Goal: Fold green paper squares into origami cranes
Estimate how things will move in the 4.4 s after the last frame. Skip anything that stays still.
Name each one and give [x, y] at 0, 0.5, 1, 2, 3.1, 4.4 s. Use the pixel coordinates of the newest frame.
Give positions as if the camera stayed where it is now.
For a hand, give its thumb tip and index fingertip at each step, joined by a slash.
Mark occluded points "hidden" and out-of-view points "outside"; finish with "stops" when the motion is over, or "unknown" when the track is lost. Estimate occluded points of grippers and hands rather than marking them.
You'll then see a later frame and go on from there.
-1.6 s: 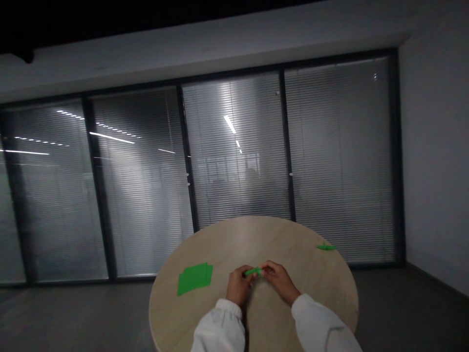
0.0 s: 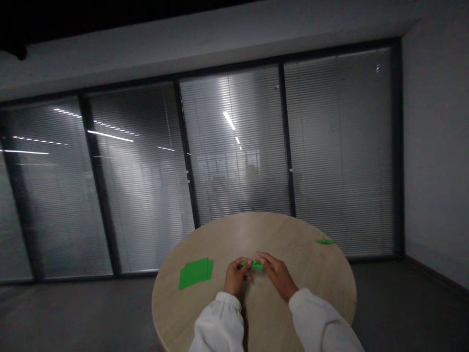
left hand: [253, 261]/[253, 263] [255, 262]/[256, 261] [256, 262]/[258, 263] [257, 262]/[258, 268] [257, 265]/[252, 257] [257, 267]/[252, 253]
right hand: [262, 262]/[255, 256] [260, 261]/[258, 262] [261, 262]/[260, 265] [261, 263]/[261, 271] [260, 264]/[254, 260] [258, 265]/[259, 268]

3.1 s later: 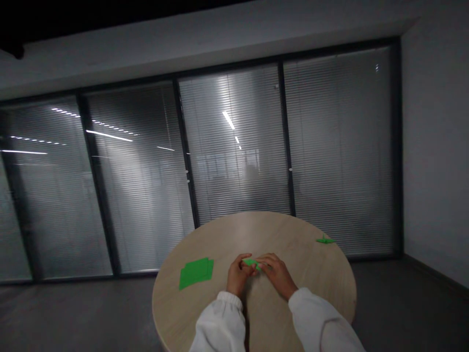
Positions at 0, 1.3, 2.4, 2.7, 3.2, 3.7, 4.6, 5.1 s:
green origami paper crane: [251, 263] [254, 263] [258, 266] [259, 265] [258, 268] [260, 269] [261, 276] [262, 268]
left hand: [257, 265]/[252, 257] [257, 266]/[253, 253] [257, 266]/[257, 264] [257, 264]/[255, 259] [258, 265]/[253, 259] [261, 271]/[260, 265] [264, 273]/[259, 277] [268, 278]/[260, 282]
right hand: [260, 263]/[254, 259] [258, 265]/[259, 267] [257, 265]/[259, 266] [260, 261]/[261, 265] [259, 263]/[261, 262] [259, 264]/[264, 267] stops

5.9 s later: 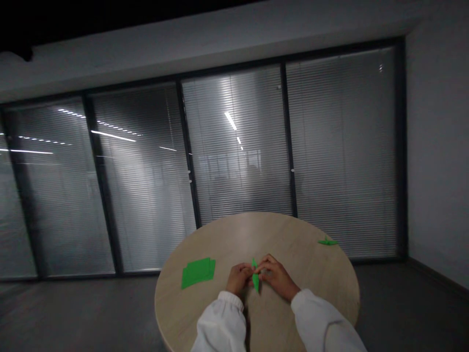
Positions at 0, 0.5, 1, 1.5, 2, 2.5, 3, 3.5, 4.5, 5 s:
green origami paper crane: [256, 276] [260, 275] [261, 273] [261, 273] [260, 271] [259, 270] [257, 268] stops
right hand: [260, 274]/[255, 273] [259, 270]/[259, 270] [260, 268]/[261, 262] [259, 268]/[261, 266] [258, 269]/[259, 277] [258, 269]/[258, 278] [257, 272]/[258, 278] [258, 268]/[259, 273] [258, 271]/[260, 278] [259, 268]/[259, 260]

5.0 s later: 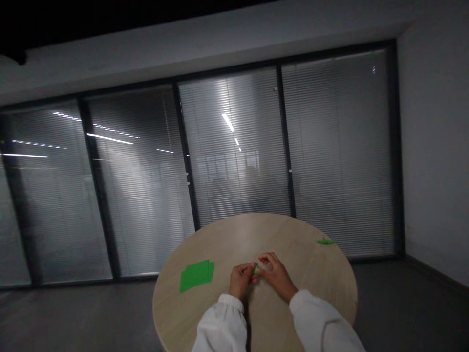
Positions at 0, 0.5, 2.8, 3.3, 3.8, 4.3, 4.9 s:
left hand: [257, 264]/[259, 269] [257, 262]/[258, 273] [262, 272]/[255, 268] [263, 273]/[256, 265] [262, 269]/[258, 263] stops

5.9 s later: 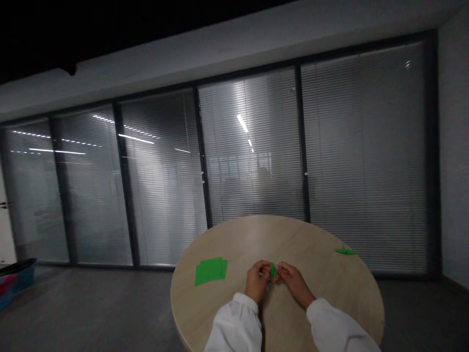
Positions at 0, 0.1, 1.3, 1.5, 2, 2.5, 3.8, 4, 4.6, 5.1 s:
left hand: [271, 269]/[273, 267] [270, 271]/[274, 268] [268, 267]/[267, 258] [270, 271]/[269, 260] [271, 273]/[270, 262] [274, 273]/[271, 265] [277, 271]/[274, 275] stops
right hand: [275, 266]/[276, 276] [273, 272]/[275, 277] [275, 266]/[275, 272] [276, 265]/[275, 269] [274, 268]/[273, 269] [275, 263]/[276, 268] [278, 263]/[276, 268] [280, 262]/[278, 266] stops

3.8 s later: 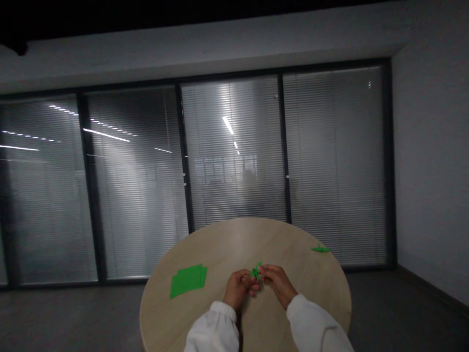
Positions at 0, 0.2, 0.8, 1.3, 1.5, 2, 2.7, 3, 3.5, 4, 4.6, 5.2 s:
left hand: [258, 276]/[256, 280] [259, 277]/[257, 280] [260, 278]/[256, 279] [258, 276]/[256, 279] [256, 273]/[254, 279] [254, 269]/[253, 277] [253, 269]/[251, 277] [254, 269]/[252, 277] [252, 268]/[253, 276] [252, 267]/[254, 275] stops

